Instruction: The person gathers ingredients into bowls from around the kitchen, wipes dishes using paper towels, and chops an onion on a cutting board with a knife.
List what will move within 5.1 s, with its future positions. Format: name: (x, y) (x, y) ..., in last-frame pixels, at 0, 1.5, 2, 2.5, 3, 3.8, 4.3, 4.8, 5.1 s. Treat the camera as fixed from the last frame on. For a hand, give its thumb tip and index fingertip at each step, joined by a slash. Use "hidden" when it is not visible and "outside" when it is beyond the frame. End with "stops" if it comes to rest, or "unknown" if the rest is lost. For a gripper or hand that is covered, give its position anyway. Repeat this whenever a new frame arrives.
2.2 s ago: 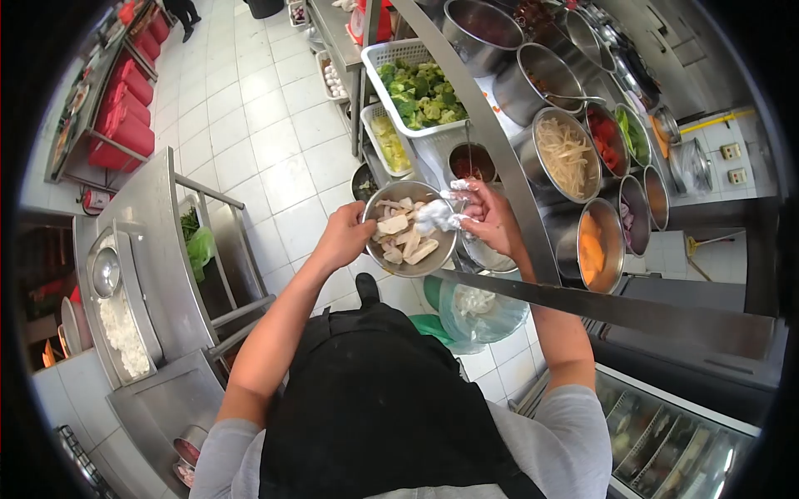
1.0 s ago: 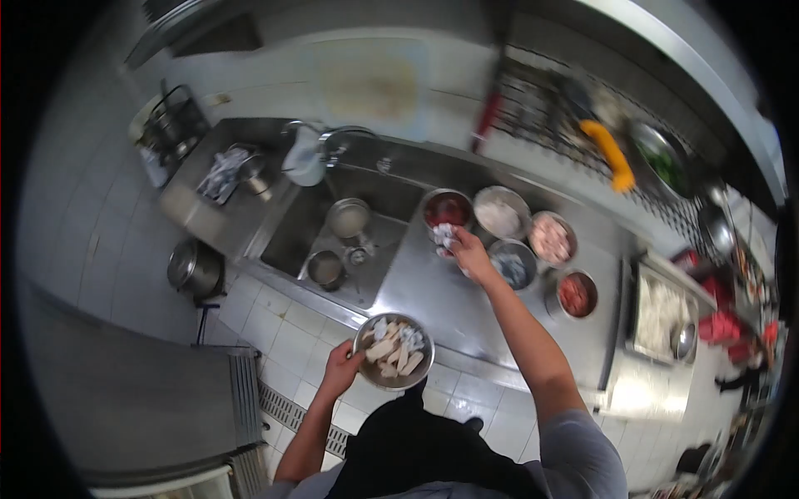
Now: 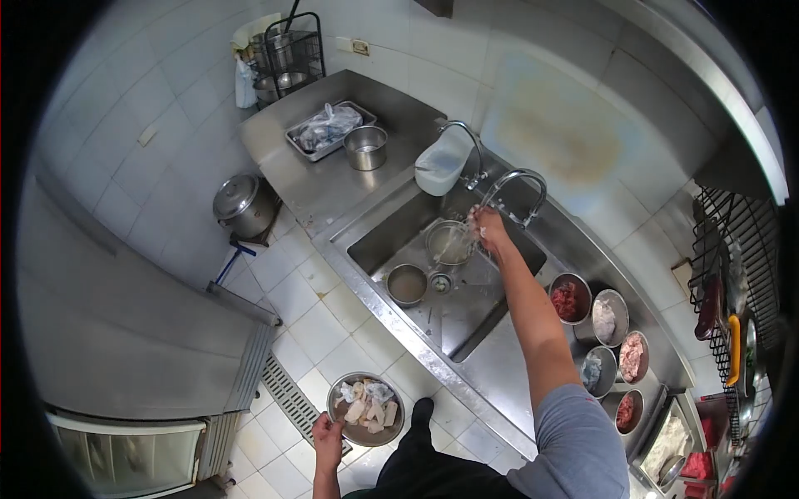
steel bowl of sliced meat: (366, 409) outside hidden hidden hidden hidden hidden hidden hidden
handful of white squid pieces: (378, 392) outside hidden hidden hidden hidden hidden hidden hidden
left hand: (341, 419)/(343, 423) outside unknown
right hand: (473, 205)/(468, 209) outside unknown

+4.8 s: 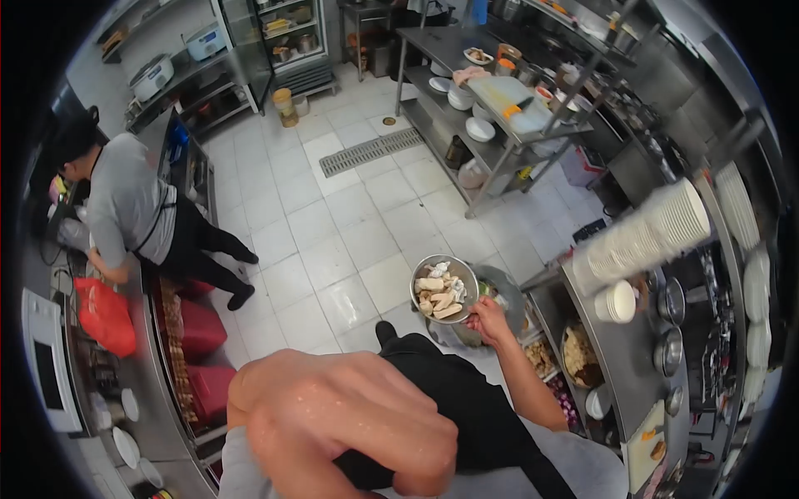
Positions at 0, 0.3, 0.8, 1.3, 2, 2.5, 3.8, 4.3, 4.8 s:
steel bowl of sliced meat: (444, 289) (408, 176) (421, 82) (454, 43) (470, 39) stops
handful of white squid pieces: (452, 279) (414, 168) (425, 74) hidden hidden hidden hidden hidden hidden
large white plate: hidden hidden hidden hidden hidden hidden (703, 110) (738, 190) (747, 193)
black-handled peeler: hidden hidden hidden (433, 27) (434, 38) (482, 64) (499, 99) stops
pink cloth: (468, 76) (468, 76) (468, 76) (468, 76) (468, 76) (479, 79) (507, 95) stops
left hand: outside (326, 63)/(323, 48) (348, 1)/outside (308, 138)/(305, 144) (346, 46)/(346, 47) (409, 52)/(412, 55) (514, 71)/(518, 68) (525, 75)/(522, 83) (525, 84)/(518, 89)
right hand: (469, 305)/(474, 304) (429, 186)/(433, 186) (429, 87)/(431, 88) (453, 43)/(453, 46) (436, 45)/(440, 44) (476, 73)/(482, 74) (674, 134)/(678, 136) (738, 206)/(743, 212) (754, 207)/(761, 201)

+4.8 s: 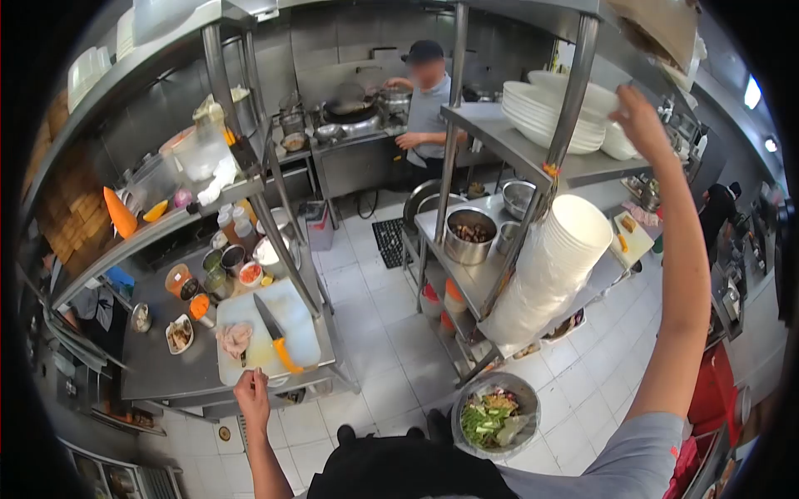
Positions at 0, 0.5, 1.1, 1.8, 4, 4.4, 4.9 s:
large white plate: (577, 94) (316, 268) (154, 420) (127, 379) hidden hidden hidden
small white plate: hidden hidden hidden hidden (183, 388) (196, 380) (193, 427)
left hand: (256, 369)/(262, 380) (247, 399)/(246, 402) (145, 445)/(159, 441) (130, 401)/(129, 399) (131, 422)/(133, 423) (210, 463)/(213, 462) (200, 432)/(208, 433)
right hand: (616, 112)/(620, 94) (717, 240)/(735, 231) (174, 422)/(164, 418) (147, 317)/(152, 317) (199, 405)/(203, 403) (207, 380)/(214, 381) (216, 424)/(220, 421)

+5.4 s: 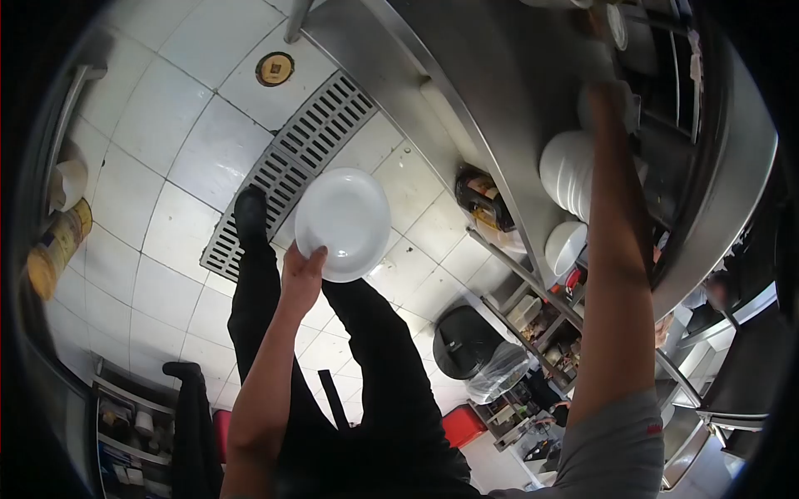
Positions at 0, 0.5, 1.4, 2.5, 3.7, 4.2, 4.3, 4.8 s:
small white plate: (342, 225) (343, 215) (202, 360) (685, 410) (673, 394) (664, 394) (659, 392) (681, 331)
white bowl: (609, 107) (585, 83) (527, 462) (769, 200) stops
crumpled white paper towel: hidden hidden hidden (714, 426) (646, 438) (642, 472) hidden hidden
left hand: (323, 248)/(323, 233) (319, 240)/(320, 221) (178, 390)/(173, 345) (691, 456)/(701, 401) (670, 416)/(679, 378) (673, 429)/(675, 372) (671, 424)/(671, 369) (693, 343)/(688, 305)
right hand: (592, 84)/(597, 91) (575, 77)/(591, 80) (493, 496)/(508, 482) (717, 432)/(716, 429) (662, 432)/(660, 427) (653, 467)/(649, 462) (641, 490)/(637, 485) (587, 488)/(578, 492)

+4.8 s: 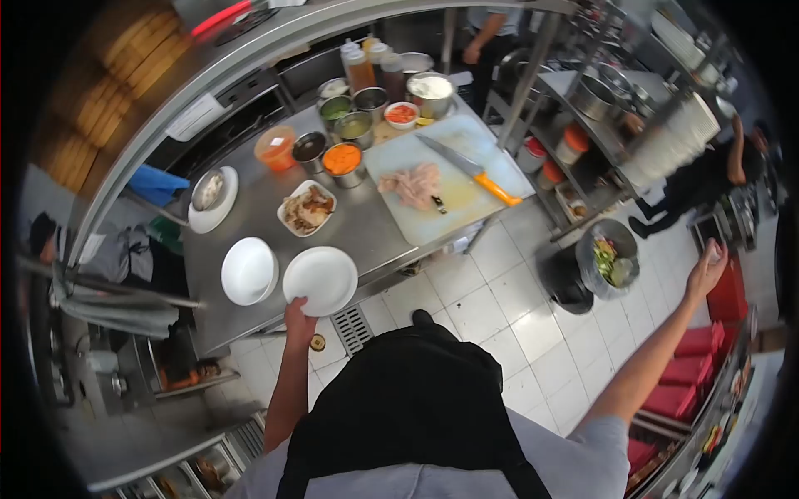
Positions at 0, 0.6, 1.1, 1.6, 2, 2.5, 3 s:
small white plate: (320, 281) (312, 261) stops
black-handled peeler: (438, 203) (438, 203) (438, 203) (438, 203) (427, 184) outside hidden
pink cloth: (412, 186) (407, 187) (457, 85) (373, 126) (374, 204) stops
left hand: (303, 298)/(306, 286) (299, 276)/(300, 288) (294, 293)/(295, 304) (272, 296)/(277, 293) (310, 314)/(314, 312) (166, 291)/(169, 280) unknown
right hand: (711, 241)/(725, 249) (426, 194)/(421, 173) (485, 81)/(483, 67) (393, 105)/(389, 87) (432, 198)/(442, 189) outside unknown

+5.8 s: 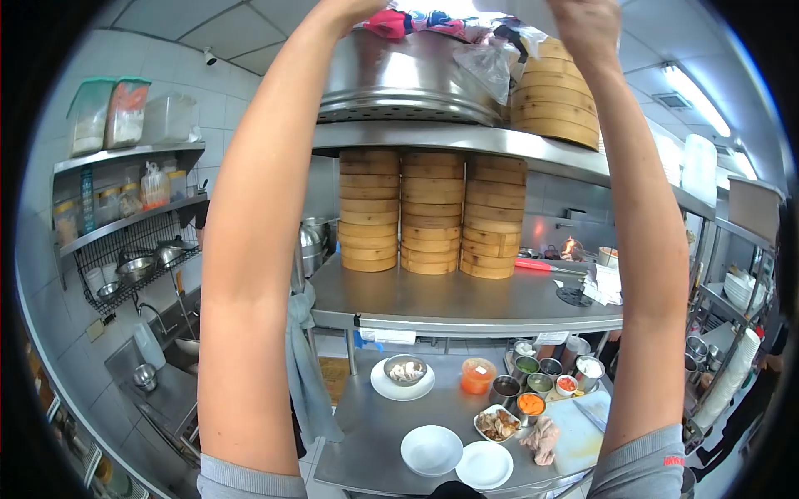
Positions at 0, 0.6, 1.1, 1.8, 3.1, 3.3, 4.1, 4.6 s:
stack of white paper towels: hidden (556, 350) (530, 437) (545, 444) (602, 421) (604, 423) (690, 288) (698, 272)
single white paper towel: hidden hidden hidden hidden hidden hidden (669, 423) (701, 366)
left hand: outside (545, 406)/(524, 349) (505, 434)/(504, 420) (546, 456)/(540, 442) (596, 432)/(589, 424) (598, 429)/(589, 423) (687, 278)/(686, 278) (698, 263)/(694, 264)
right hand: outside (577, 373)/(574, 337) (550, 455)/(533, 425) (561, 444)/(548, 438) (613, 428)/(618, 412) (618, 427)/(622, 413) (675, 424)/(667, 417) (704, 368)/(702, 358)

